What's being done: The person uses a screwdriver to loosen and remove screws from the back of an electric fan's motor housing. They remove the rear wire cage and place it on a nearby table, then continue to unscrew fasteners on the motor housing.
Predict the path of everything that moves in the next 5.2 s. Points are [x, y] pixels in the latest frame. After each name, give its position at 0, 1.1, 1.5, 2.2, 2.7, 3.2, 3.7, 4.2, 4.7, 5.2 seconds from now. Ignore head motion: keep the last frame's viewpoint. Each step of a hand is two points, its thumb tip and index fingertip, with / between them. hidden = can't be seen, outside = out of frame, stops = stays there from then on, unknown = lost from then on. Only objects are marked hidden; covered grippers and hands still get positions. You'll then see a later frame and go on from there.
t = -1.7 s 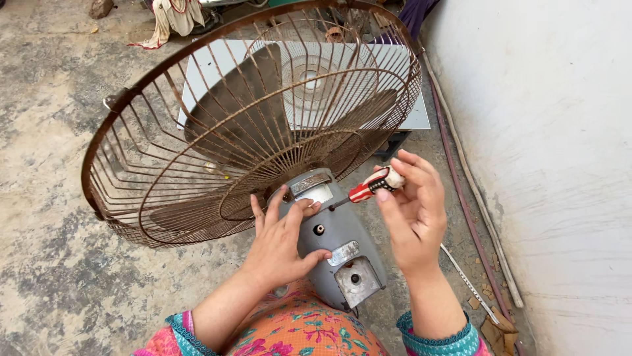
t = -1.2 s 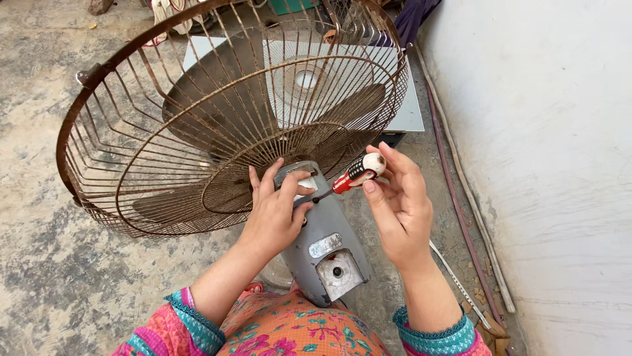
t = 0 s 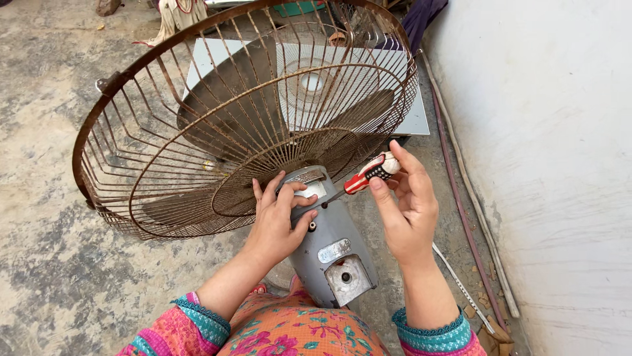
stars-and-stripes screwdriver: [364, 178] [361, 171] [360, 172] [379, 177] [384, 180] [382, 186] [361, 189] [334, 203] [162, 280] outside
small dark screw: [325, 205] [317, 194] [315, 190] [319, 198] [318, 199] [319, 203] [312, 204] [266, 207] [104, 243] outside
left hand: [312, 213]/[307, 195] [315, 204]/[315, 176] [308, 198]/[327, 171] [307, 197]/[327, 169] [310, 197]/[322, 162] [306, 203]/[297, 163] [304, 210]/[284, 169] [262, 214]/[224, 178] [107, 249]/[45, 224] outside
right hand: [374, 182]/[394, 146] [369, 175]/[390, 149] [370, 176]/[392, 152] [390, 185]/[421, 162] [396, 187]/[425, 166] [389, 193]/[421, 167] [355, 199]/[364, 177] [331, 220]/[357, 208] [165, 298]/[184, 263] outside

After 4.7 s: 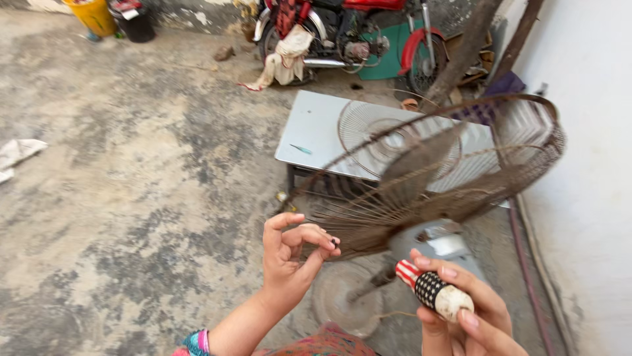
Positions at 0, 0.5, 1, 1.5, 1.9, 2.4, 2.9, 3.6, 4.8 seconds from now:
stars-and-stripes screwdriver: [423, 284] [229, 248] [232, 156] [326, 217] [348, 238] [345, 134] [353, 61] [360, 86] [363, 83]
small dark screw: [335, 243] [190, 226] [188, 176] [258, 116] [299, 91] [315, 62] [330, 74] [330, 123] [340, 139]
left hand: [329, 248]/[301, 218] [192, 235]/[154, 209] [187, 186]/[157, 163] [255, 123]/[238, 97] [292, 94]/[285, 69] [310, 63]/[306, 44] [326, 75]/[324, 62] [328, 124]/[328, 114] [326, 119]/[324, 108]
right hand: [424, 300]/[453, 274] [231, 267]/[255, 258] [230, 171]/[251, 157] [344, 214]/[332, 204] [349, 224]/[348, 224] [358, 133]/[371, 139] [350, 68]/[365, 60] [358, 91]/[368, 84] [361, 88]/[372, 81]

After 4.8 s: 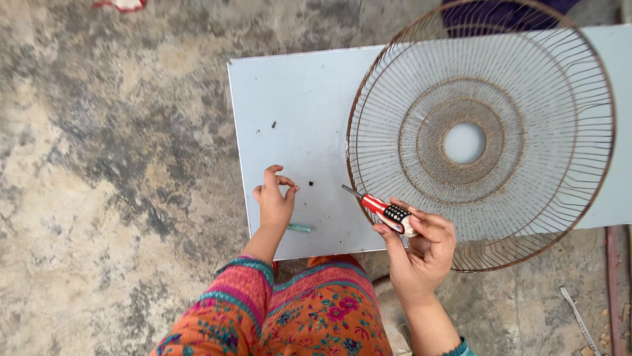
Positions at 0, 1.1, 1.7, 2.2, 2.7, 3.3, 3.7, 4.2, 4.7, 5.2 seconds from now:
stars-and-stripes screwdriver: [381, 210] hidden hidden hidden hidden hidden hidden outside outside outside

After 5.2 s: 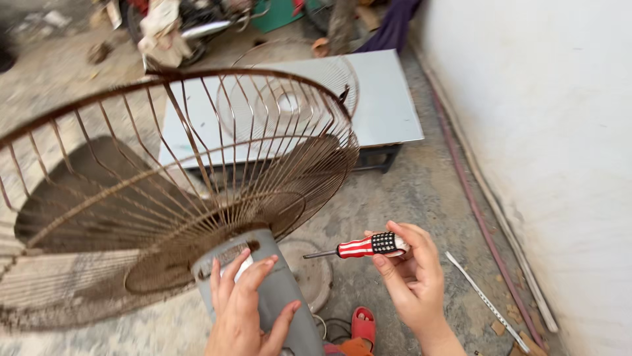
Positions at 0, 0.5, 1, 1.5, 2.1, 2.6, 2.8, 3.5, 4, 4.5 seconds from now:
stars-and-stripes screwdriver: [359, 248] [362, 245] [343, 255] [342, 261] [354, 300] [343, 266] [328, 249] [342, 262] [343, 255] [359, 281]
gray pedestal fan with rusty cage: [225, 240] [225, 240] [223, 245] [239, 237] [255, 224] [236, 224] [230, 214] [275, 208] [272, 197] [278, 202]
left hand: [292, 305]/[267, 264] [313, 294]/[287, 264] [311, 300]/[282, 277] [300, 319]/[281, 290] [312, 336]/[257, 320] [306, 328]/[243, 333] [299, 322]/[241, 326] [304, 307]/[276, 317] [289, 313]/[294, 304] [281, 314]/[310, 296]
right hand: [378, 258]/[390, 226] [384, 251]/[387, 232] [357, 252]/[367, 242] [356, 257]/[361, 238] [371, 287]/[370, 277] [368, 256]/[363, 259] [352, 244]/[345, 240] [352, 270]/[356, 255] [355, 260]/[356, 245] [363, 283]/[380, 260]

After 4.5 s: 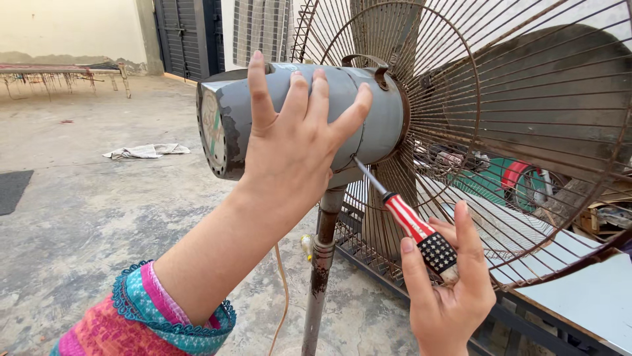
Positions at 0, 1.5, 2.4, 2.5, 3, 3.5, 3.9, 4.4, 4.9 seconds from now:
small dark screw: [354, 156] [351, 157] [351, 156] [350, 156] [348, 160] [348, 161] [347, 162] stops
left hand: [315, 135]/[366, 82] [311, 140]/[359, 87] [318, 157]/[354, 88] [317, 156]/[355, 87] [307, 149]/[354, 88] [305, 151]/[354, 89] [306, 152]/[354, 91] [306, 154]/[349, 90] [307, 156]/[348, 91]
right hand: [410, 242]/[465, 204] [407, 240]/[468, 202] [410, 239]/[452, 204] [415, 237]/[452, 201] [410, 253]/[467, 196] [409, 245]/[459, 202] [389, 256]/[452, 208] [413, 249]/[458, 212] [406, 254]/[437, 226]

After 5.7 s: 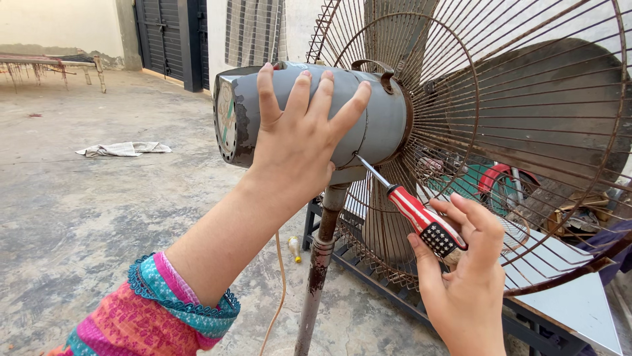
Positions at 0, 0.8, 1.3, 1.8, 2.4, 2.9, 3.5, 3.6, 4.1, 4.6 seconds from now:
right hand: [414, 237]/[459, 200] [419, 241]/[452, 202] [417, 232]/[438, 207] [420, 245]/[450, 200] [411, 241]/[454, 201] [409, 242]/[455, 207] [396, 243]/[446, 202] [410, 238]/[453, 204] [404, 235]/[457, 197] [402, 238]/[448, 213]

